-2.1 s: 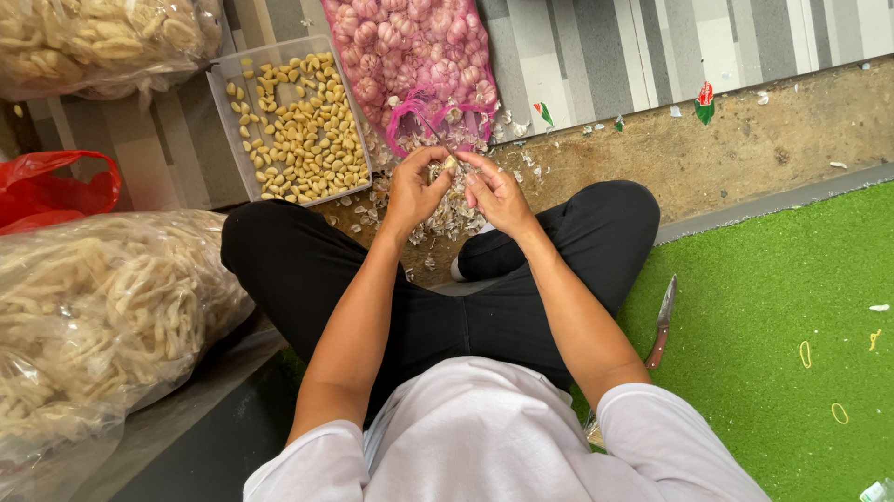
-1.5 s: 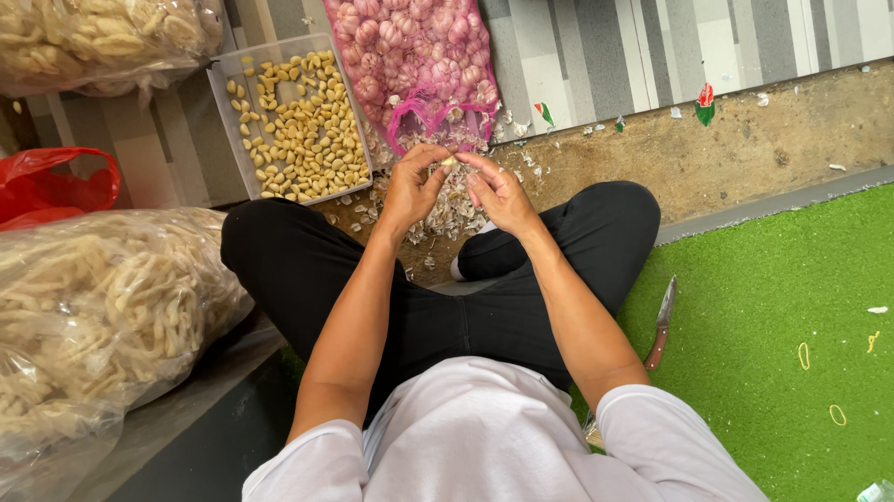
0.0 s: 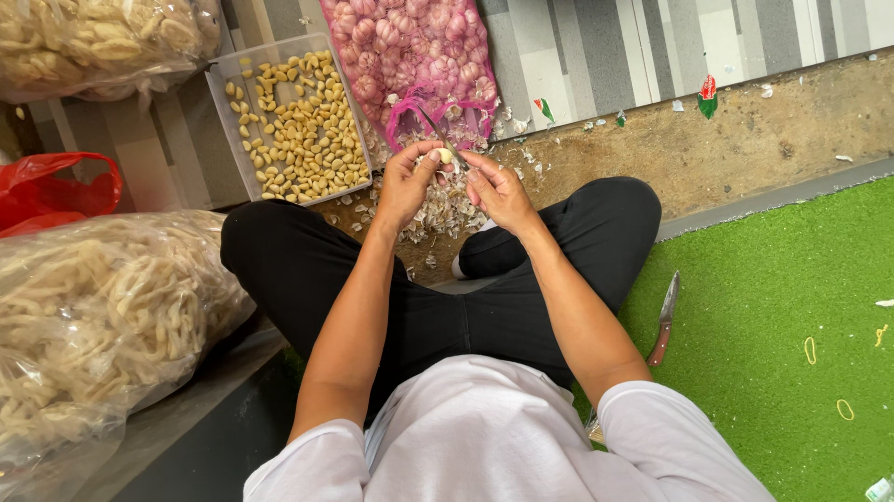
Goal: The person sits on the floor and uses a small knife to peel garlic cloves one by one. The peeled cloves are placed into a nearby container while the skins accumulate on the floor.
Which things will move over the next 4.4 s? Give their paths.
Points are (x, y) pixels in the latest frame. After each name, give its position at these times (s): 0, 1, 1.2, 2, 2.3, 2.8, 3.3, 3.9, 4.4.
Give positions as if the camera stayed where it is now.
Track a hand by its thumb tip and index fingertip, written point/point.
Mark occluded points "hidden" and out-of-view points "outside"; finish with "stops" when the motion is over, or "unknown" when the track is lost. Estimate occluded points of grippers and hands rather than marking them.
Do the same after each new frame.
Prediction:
small paring knife: (450, 148) (448, 146) (447, 145) (450, 147) (452, 150) (466, 129) (460, 141) (451, 138) (445, 152)
unpeeled garlic piece: hidden hidden hidden hidden hidden hidden (366, 158) (439, 152) (442, 167)
left hand: (438, 153)/(447, 143) (448, 160)/(453, 136) (448, 163)/(453, 135) (442, 158)/(448, 142) (440, 157)/(449, 148) (425, 148)/(433, 137) (345, 139)/(357, 135) (446, 162)/(438, 131) (454, 174)/(452, 142)

